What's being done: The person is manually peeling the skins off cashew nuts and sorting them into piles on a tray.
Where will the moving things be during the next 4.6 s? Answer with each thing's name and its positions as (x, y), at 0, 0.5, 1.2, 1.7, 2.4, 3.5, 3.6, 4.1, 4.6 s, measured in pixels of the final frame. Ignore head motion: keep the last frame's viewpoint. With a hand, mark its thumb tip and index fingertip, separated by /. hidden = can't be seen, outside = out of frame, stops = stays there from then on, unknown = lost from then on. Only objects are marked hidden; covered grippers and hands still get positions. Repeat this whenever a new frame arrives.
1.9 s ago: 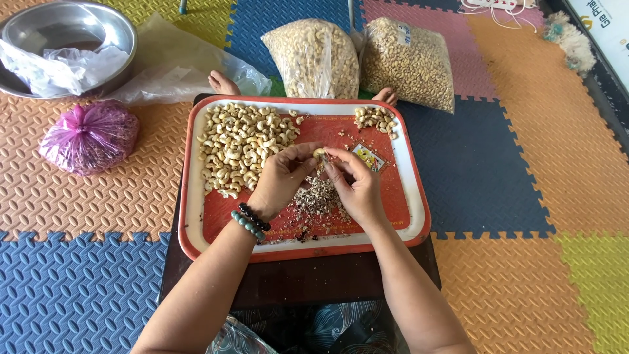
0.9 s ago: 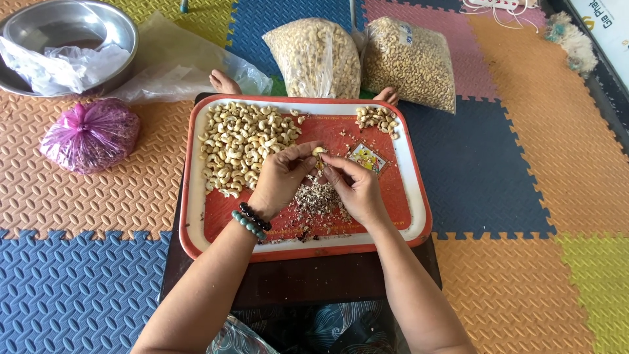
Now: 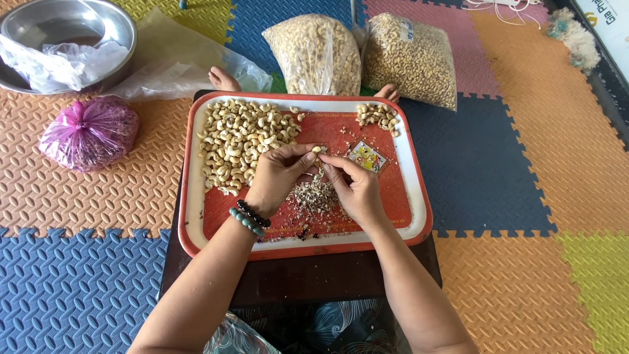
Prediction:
small peeling knife: (334, 167) (334, 165) (336, 167) (358, 181) (368, 153) (344, 163) (349, 165) (355, 184) (355, 186)
right hand: (328, 164)/(321, 156) (326, 162)/(324, 141) (327, 163)/(325, 146) (331, 164)/(323, 145) (352, 147)/(367, 120) (319, 158)/(334, 125) (329, 155)/(342, 125) (331, 166)/(323, 155) (330, 170)/(323, 161)

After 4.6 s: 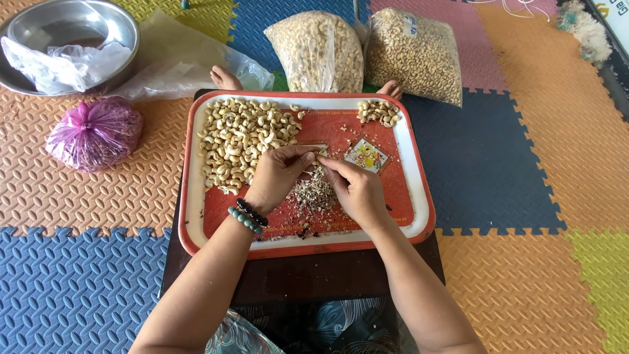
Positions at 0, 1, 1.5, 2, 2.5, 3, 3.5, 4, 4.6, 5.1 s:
small peeling knife: (354, 182) (339, 168) (342, 171) (358, 180) (342, 171) (357, 182) (355, 182) (342, 172) (342, 172) (357, 180)
left hand: (309, 156)/(314, 149) (312, 151)/(319, 145) (320, 167)/(320, 150) stops
right hand: (328, 167)/(321, 158) (327, 160)/(323, 142) (326, 165)/(323, 147) (332, 163)/(324, 151) (325, 166)/(323, 148) (331, 162)/(322, 149) (328, 166)/(320, 153) (329, 162)/(323, 152) (326, 167)/(324, 148) (333, 162)/(324, 147)

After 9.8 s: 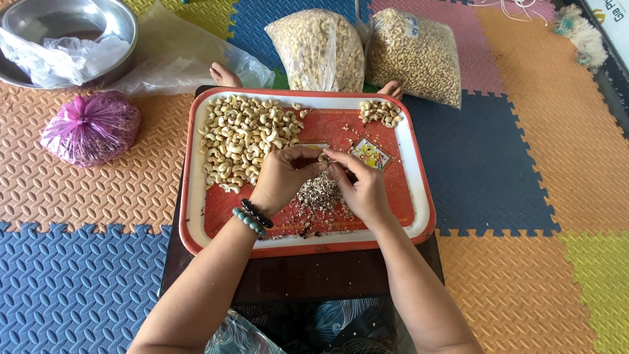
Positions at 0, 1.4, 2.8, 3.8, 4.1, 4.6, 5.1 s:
small peeling knife: (344, 171) (347, 165) (343, 171) (361, 181) (348, 170) (345, 169) (343, 172)
left hand: (322, 168)/(318, 155) (312, 153)/(318, 154) (316, 151)/(319, 149) (318, 158)/(318, 152) (316, 156)/(319, 151) (319, 162)/(320, 147) (319, 160)/(320, 149)

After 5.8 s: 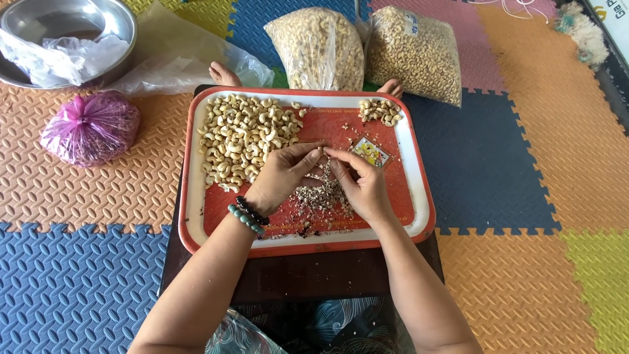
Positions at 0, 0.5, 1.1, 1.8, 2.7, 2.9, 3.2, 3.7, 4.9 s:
small peeling knife: (344, 168) (343, 169) (343, 170) (344, 165) (424, 136) (400, 128) (350, 151) (342, 162) (346, 166)
cashew nut: hidden hidden hidden hidden hidden (387, 122) (329, 154) (320, 146) (326, 152)
left hand: (315, 152)/(320, 145) (310, 147)/(317, 150) (313, 150)/(319, 149) (314, 147)/(320, 146) (301, 145)/(301, 131) (306, 150)/(306, 137) (325, 160)/(328, 144) (314, 153)/(313, 141) (324, 162)/(321, 156)
right hand: (333, 159)/(325, 148) (328, 163)/(325, 145) (330, 162)/(325, 149) (333, 159)/(326, 144) (401, 125)/(407, 89) (381, 120)/(394, 87) (325, 160)/(341, 118) (333, 164)/(325, 143) (334, 159)/(330, 143)

